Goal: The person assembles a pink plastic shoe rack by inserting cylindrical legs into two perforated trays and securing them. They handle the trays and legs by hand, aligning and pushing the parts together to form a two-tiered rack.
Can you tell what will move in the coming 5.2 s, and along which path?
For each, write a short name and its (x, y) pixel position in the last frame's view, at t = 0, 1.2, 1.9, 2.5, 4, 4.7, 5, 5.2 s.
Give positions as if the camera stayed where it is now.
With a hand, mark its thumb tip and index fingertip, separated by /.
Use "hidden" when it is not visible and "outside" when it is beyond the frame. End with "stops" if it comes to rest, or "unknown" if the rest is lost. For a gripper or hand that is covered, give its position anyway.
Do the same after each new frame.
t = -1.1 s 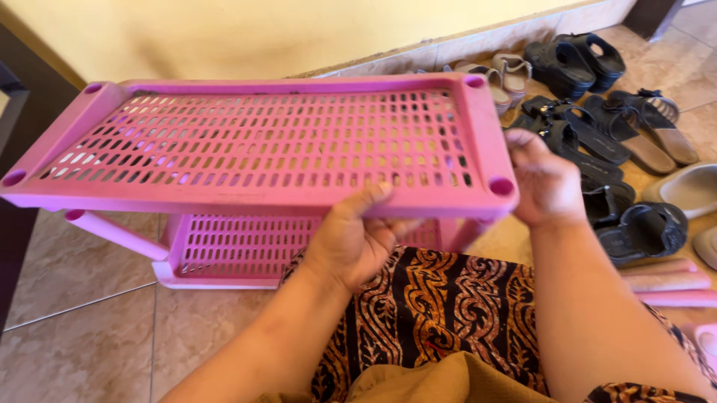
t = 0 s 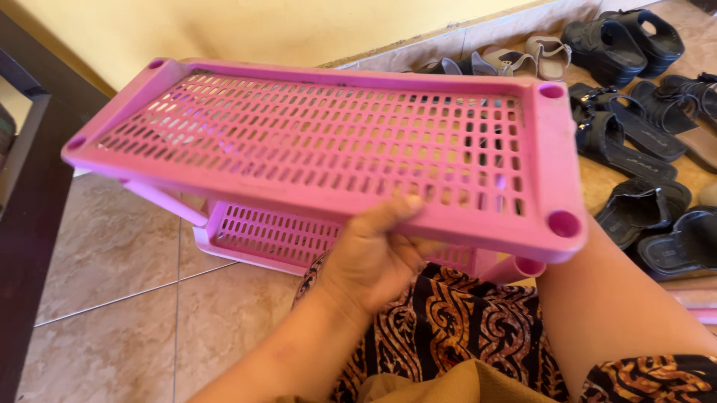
pink perforated plastic tray: (330, 151) (374, 162) (381, 78) (317, 89) (320, 134) (324, 133) stops
left hand: (409, 199)/(424, 172) (167, 215)/(272, 148) (253, 144)/(257, 146) (330, 115)/(333, 101) (355, 180)/(352, 162) (353, 183)/(351, 170) stops
right hand: (543, 101)/(507, 105) (490, 85)/(468, 90) (513, 136)/(493, 109) (449, 207)/(434, 160) (525, 233)/(519, 202) (534, 244)/(519, 204) (529, 233)/(518, 201) (532, 243)/(515, 211)

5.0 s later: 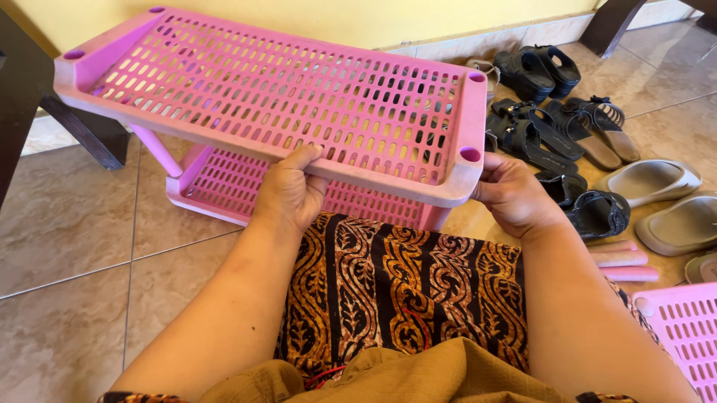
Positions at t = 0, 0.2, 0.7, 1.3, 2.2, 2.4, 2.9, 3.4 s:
pink perforated plastic tray: (286, 98) (285, 94) (290, 86) (296, 94) (280, 99) (280, 97) (270, 97) (264, 105)
left hand: (313, 145)/(312, 135) (313, 146)/(310, 135) (313, 145)/(306, 126) (312, 144)/(307, 130) (309, 148)/(302, 133) (312, 149)/(308, 134) (317, 154)/(308, 137) (321, 149)/(326, 151)
right hand: (460, 185)/(452, 160) (463, 195)/(449, 171) (465, 109)/(468, 90) (467, 101)/(462, 84) (475, 81)/(466, 100) (449, 109)/(444, 121) (443, 139)/(463, 136) (497, 116)/(513, 130)

